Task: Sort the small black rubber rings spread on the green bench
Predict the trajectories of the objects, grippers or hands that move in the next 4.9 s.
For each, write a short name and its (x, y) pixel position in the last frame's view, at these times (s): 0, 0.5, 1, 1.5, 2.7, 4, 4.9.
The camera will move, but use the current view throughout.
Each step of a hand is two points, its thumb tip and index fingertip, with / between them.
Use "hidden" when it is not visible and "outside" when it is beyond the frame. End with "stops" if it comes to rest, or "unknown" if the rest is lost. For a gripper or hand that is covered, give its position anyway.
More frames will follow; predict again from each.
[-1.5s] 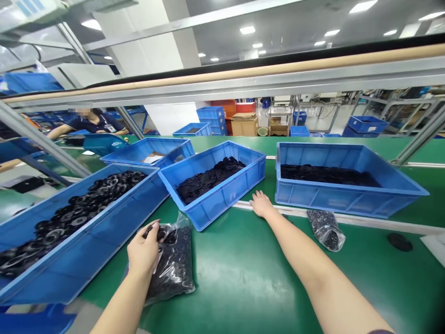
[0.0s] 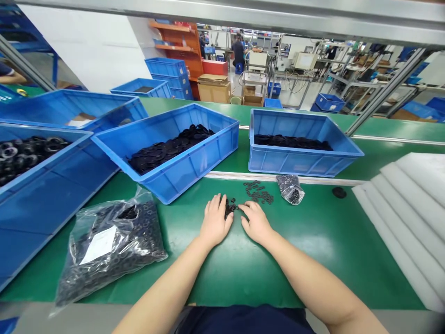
left hand: (230, 213)/(227, 197) (168, 223)/(171, 207) unknown
right hand: (242, 216)/(236, 205) (236, 215)/(234, 206) (235, 236)/(232, 218) (246, 238)/(244, 220) (252, 221)/(250, 220) (248, 213)/(248, 215) (235, 210)/(235, 210)

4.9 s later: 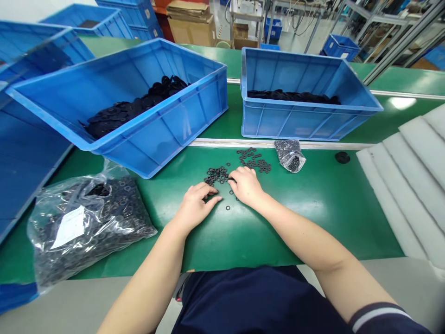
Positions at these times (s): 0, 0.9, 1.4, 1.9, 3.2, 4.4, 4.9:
bunch of black rubber rings: (217, 176) (214, 178) (216, 177) (221, 176) (214, 172) (206, 171) (206, 171)
left hand: (218, 195)/(216, 194) (220, 198)/(215, 197) (218, 190)/(218, 190) (226, 196)/(218, 178) (241, 186)/(224, 163) (229, 192)/(232, 184) (244, 216)/(241, 208)
right hand: (229, 181)/(229, 181) (240, 173)/(241, 176) (289, 162)/(291, 159) (282, 159)/(285, 157) (286, 162)/(287, 160) (273, 181)/(270, 179) (246, 213)/(244, 208)

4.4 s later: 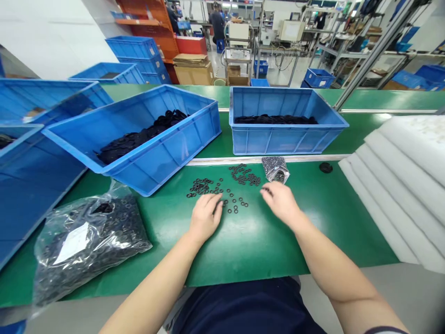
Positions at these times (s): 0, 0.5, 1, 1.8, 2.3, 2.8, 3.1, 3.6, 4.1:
left hand: (221, 204)/(224, 197) (236, 227)/(234, 220) (232, 224)/(232, 222) (232, 230)/(233, 231) (234, 228)/(233, 228) (227, 228)/(226, 226) (226, 227)/(226, 226) (225, 216)/(225, 215) (232, 211)/(232, 211)
right hand: (262, 192)/(260, 191) (239, 224)/(237, 220) (244, 220)/(241, 218) (248, 224)/(246, 224) (249, 222)/(248, 223) (250, 218)/(249, 219) (249, 213)/(247, 214) (249, 205)/(245, 205) (249, 212)/(245, 211)

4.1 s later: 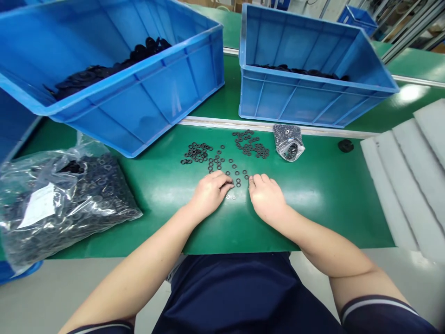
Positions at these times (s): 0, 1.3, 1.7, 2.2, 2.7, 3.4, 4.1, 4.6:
left hand: (233, 184)/(233, 185) (232, 198)/(228, 198) (226, 189)/(222, 188) (222, 184)/(222, 183) (219, 182)/(219, 181) (225, 176)/(224, 177) (222, 185)/(226, 178) (226, 205)/(224, 197)
right hand: (252, 187)/(247, 185) (240, 195)/(241, 195) (244, 191)/(244, 191) (239, 186)/(237, 184) (240, 197)/(234, 185) (284, 156)/(279, 154) (290, 152)/(290, 149) (270, 165)/(266, 161)

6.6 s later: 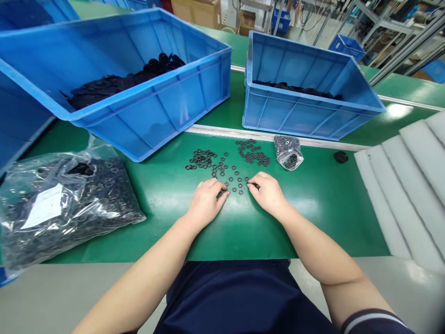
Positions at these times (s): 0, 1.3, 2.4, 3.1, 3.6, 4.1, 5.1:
left hand: (227, 192)/(226, 192) (242, 184)/(241, 187) (224, 173)/(224, 171) (250, 201)/(253, 195) (238, 186)/(238, 185) (229, 180)/(229, 179) (234, 178)/(233, 180)
right hand: (250, 184)/(246, 186) (284, 161)/(285, 157) (288, 164)/(287, 164) (248, 199)/(248, 200) (251, 198)/(252, 199) (264, 181)/(261, 178) (249, 179)/(244, 181)

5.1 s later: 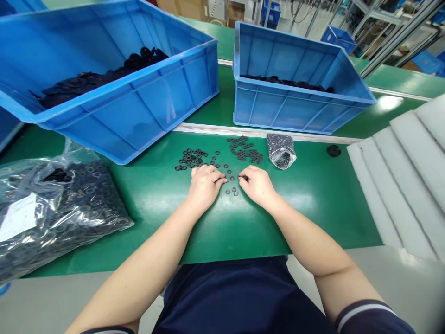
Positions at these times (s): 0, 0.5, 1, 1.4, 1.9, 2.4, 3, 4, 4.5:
left hand: (226, 177)/(226, 179) (230, 190)/(228, 177) (224, 185)/(228, 178) (214, 176)/(217, 172) (226, 187)/(228, 181) (215, 177)/(218, 174) (222, 184)/(224, 177) (248, 189)/(242, 175) (222, 181)/(230, 177)
right hand: (242, 178)/(237, 180) (241, 183)/(238, 179) (250, 195)/(249, 195) (251, 184)/(249, 184) (232, 179)/(229, 178) (230, 184)/(231, 184) (277, 161)/(281, 157) (273, 160)/(274, 159) (277, 160)/(278, 158)

